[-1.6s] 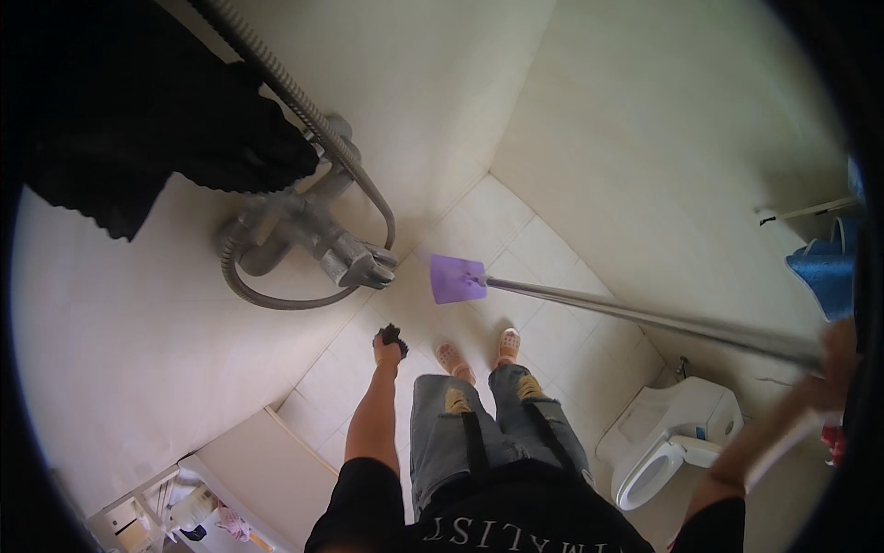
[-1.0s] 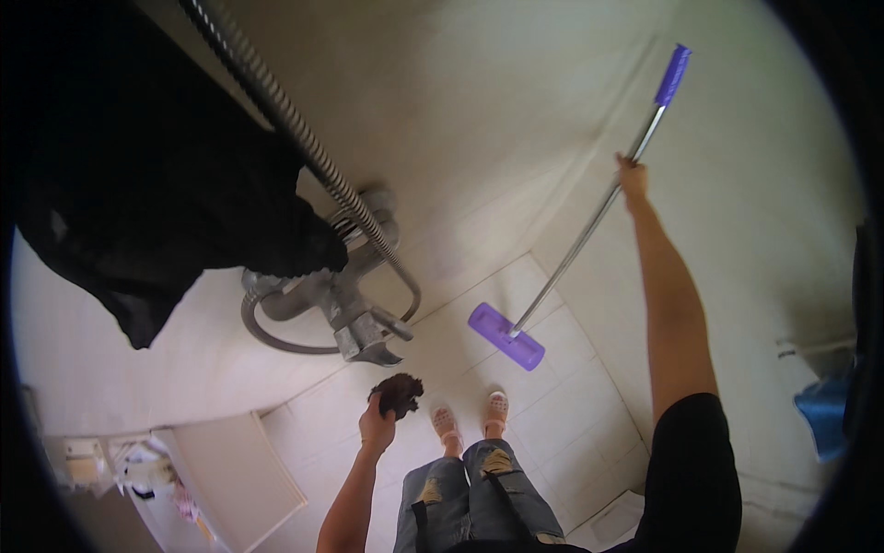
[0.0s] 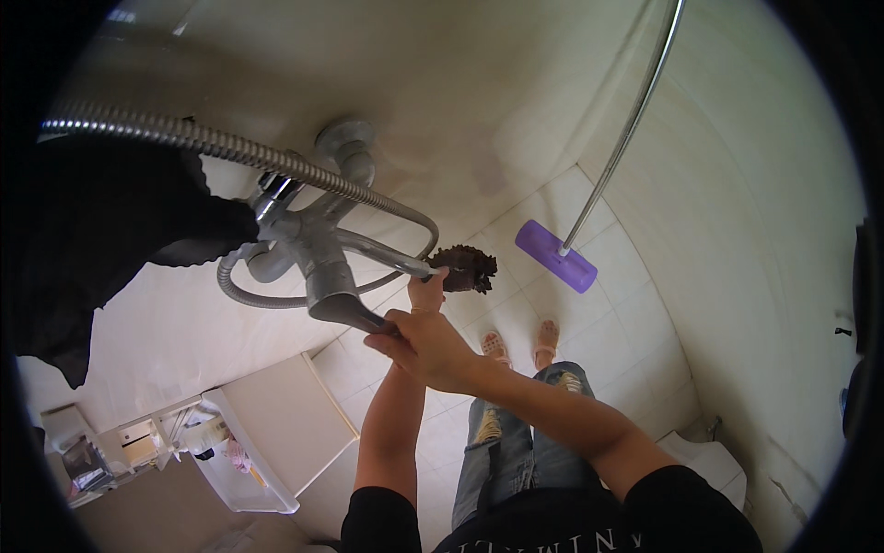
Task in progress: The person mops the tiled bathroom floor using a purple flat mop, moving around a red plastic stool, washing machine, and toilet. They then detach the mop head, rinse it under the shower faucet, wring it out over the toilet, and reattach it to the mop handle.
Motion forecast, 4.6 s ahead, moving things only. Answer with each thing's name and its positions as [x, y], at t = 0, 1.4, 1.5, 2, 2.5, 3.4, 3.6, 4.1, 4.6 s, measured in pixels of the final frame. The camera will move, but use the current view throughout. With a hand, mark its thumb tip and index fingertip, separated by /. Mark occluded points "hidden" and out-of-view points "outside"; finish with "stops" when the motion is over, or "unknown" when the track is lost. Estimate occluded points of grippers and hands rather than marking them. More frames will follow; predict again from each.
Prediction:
dark brown chenille mop pad: [464, 268] [445, 286] [443, 302] [412, 304] [484, 274] [649, 518] [655, 536] [649, 535] [641, 506]
chrome faucet lever: [348, 311] [327, 342] stops
left hand: [445, 268]/[434, 269] [428, 318]/[415, 302] [426, 344]/[413, 328] [394, 313]/[382, 294] [479, 286]/[472, 264] [664, 529]/[676, 520] [676, 518]/[681, 513] [670, 519]/[665, 522] [649, 505]/[649, 497]
right hand: [371, 344]/[391, 344] [467, 248]/[450, 255] [461, 251]/[448, 260] [437, 285]/[426, 298] [495, 257]/[482, 257] [646, 514]/[647, 504] [649, 549]/[654, 537] [642, 546]/[650, 532] [642, 510]/[637, 508]

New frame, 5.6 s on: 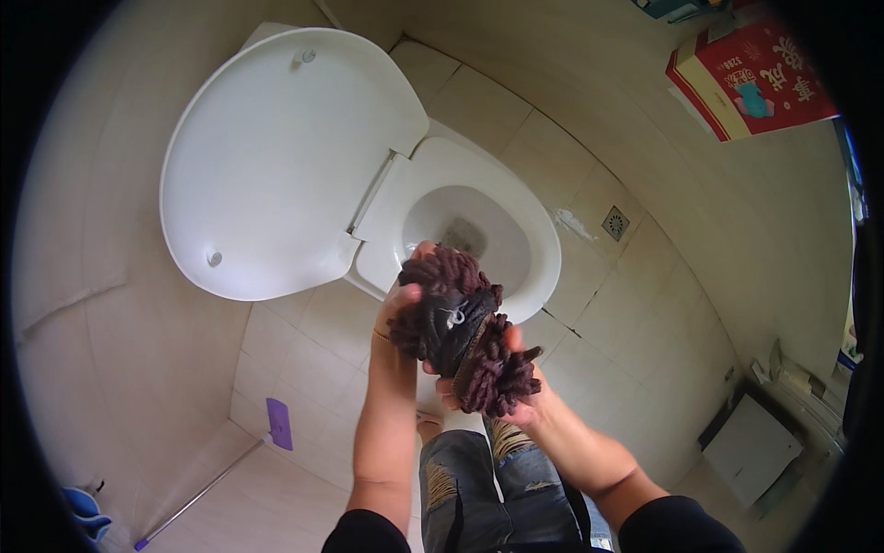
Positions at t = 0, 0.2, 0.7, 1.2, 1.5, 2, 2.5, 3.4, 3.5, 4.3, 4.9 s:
dark brown chenille mop pad: [463, 329] [480, 311] [484, 276] [431, 341] [365, 519] outside outside outside outside [297, 545] outside
left hand: [409, 295]/[444, 252] [482, 277]/[468, 253] [492, 245]/[475, 241] [386, 339]/[404, 324] [350, 519]/[356, 500] outside outside outside outside [294, 552]/[292, 548] outside
right hand: [513, 331]/[444, 334] [472, 338]/[460, 318] [460, 285]/[468, 283] [426, 383]/[451, 339] [374, 530]/[364, 505] outside [293, 551]/[289, 534] outside/[302, 552] outside/[300, 551] [300, 538]/[294, 537] [285, 545]/[299, 540]

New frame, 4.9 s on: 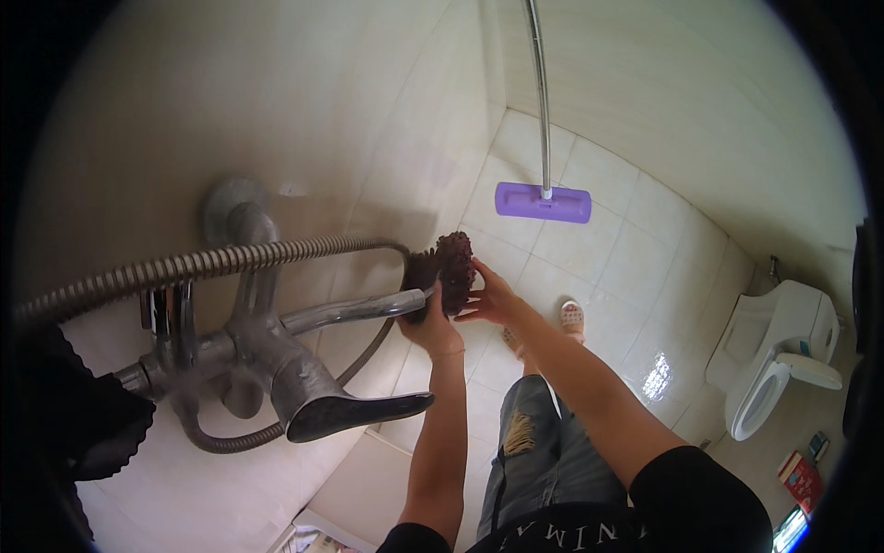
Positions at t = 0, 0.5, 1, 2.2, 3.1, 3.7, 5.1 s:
dark brown chenille mop pad: [445, 274] [396, 307] [539, 375] [802, 438] [785, 415] [801, 442] [802, 432]
left hand: [436, 285]/[409, 282] [390, 326]/[367, 324] [558, 424]/[545, 405] [813, 424]/[814, 421] [795, 404]/[795, 382] [809, 435]/[809, 425] [804, 426]/[799, 425]
right hand: [476, 257]/[462, 272] [406, 259]/[427, 253] [526, 310]/[503, 330] [794, 450]/[799, 443] [792, 422]/[787, 414] [801, 446]/[797, 435] [795, 452]/[798, 450]

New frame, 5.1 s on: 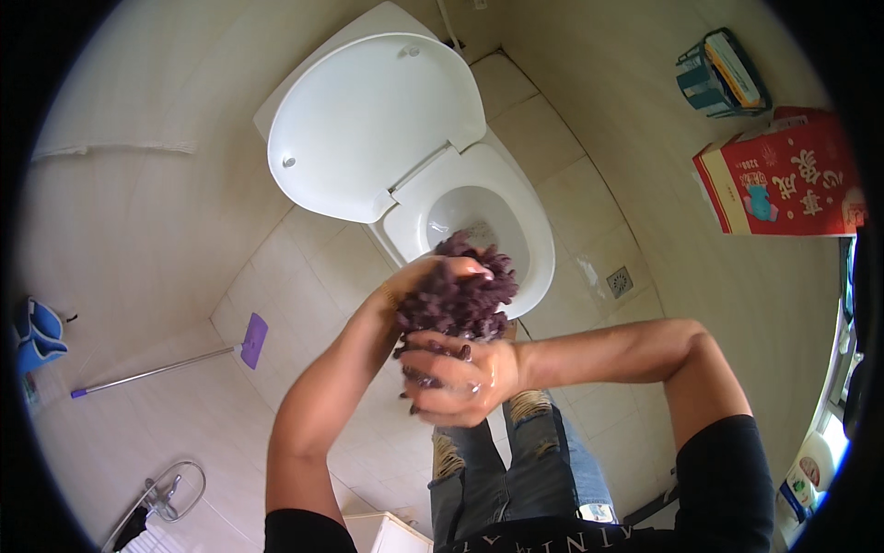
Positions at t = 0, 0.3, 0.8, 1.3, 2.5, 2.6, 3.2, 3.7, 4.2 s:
dark brown chenille mop pad: [456, 304] [498, 273] [367, 351] [309, 498] [202, 465] stops
chrome faucet lever: [170, 491] [170, 491] [170, 491] [170, 491] [181, 509] [182, 519] [191, 532] stops
left hand: [474, 265]/[488, 265] [510, 261]/[494, 254] [334, 341]/[361, 327] [299, 516]/[305, 511] [203, 470]/[205, 467] [206, 468]/[209, 467] [210, 471]/[207, 470] [211, 479]/[204, 477] [207, 468]/[211, 470]
right hand: [442, 392]/[436, 389] [474, 327]/[465, 322] [380, 354]/[387, 342] [313, 477]/[309, 482] [180, 511]/[179, 506] [179, 519]/[183, 517] [209, 465]/[216, 456] [208, 467]/[219, 468] [208, 467]/[211, 468]

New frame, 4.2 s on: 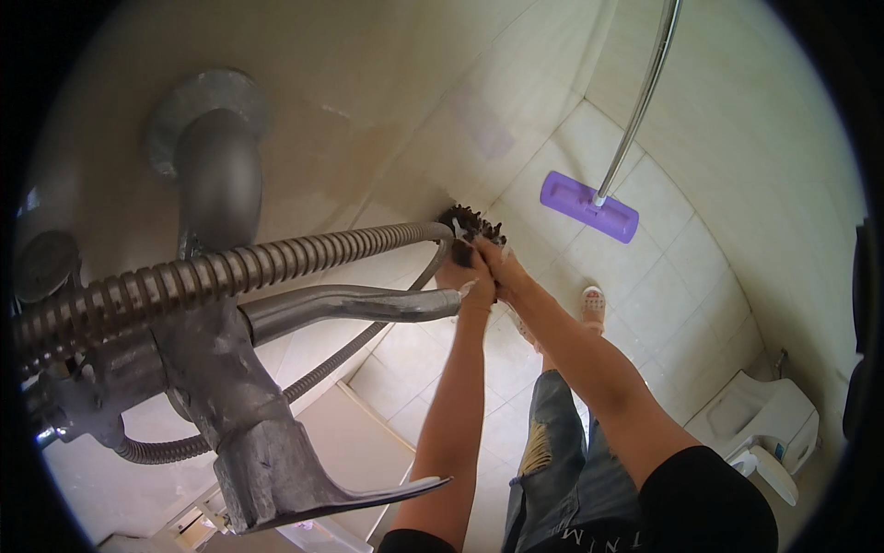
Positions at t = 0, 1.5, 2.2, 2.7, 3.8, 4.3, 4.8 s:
dark brown chenille mop pad: [471, 235] [480, 258] [496, 275] [489, 271] [486, 268] [498, 277] [487, 273]
left hand: [476, 250]/[461, 250] [444, 261]/[446, 248] [496, 267]/[484, 257] [460, 275]/[457, 242] [468, 260]/[461, 239] [501, 273]/[491, 268] [489, 300]/[471, 271]
right hand: [474, 246]/[466, 248] [459, 320]/[454, 280] [483, 245]/[477, 243] [462, 269]/[465, 260] [482, 312]/[487, 284] [479, 248]/[475, 248] [465, 275]/[472, 263]

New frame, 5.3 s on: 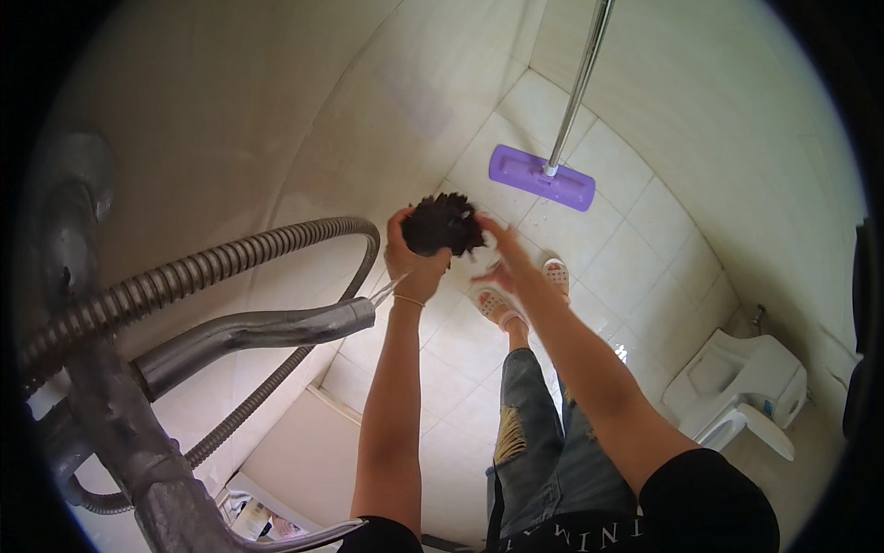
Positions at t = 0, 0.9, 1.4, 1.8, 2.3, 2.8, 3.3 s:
dark brown chenille mop pad: [442, 227] [460, 310] [435, 254] [401, 225] [421, 286] [448, 251] [418, 240]
left hand: [441, 243]/[417, 218] [425, 274]/[450, 257] [435, 223]/[412, 228] [369, 255]/[398, 234] [404, 295]/[427, 267] [447, 219]/[425, 218] [381, 230]/[416, 210]
right hand: [482, 215]/[487, 222] [470, 317]/[450, 315] [414, 276]/[445, 251] [414, 216]/[393, 214] [452, 286]/[429, 290] [426, 279]/[452, 251] [444, 231]/[409, 238]

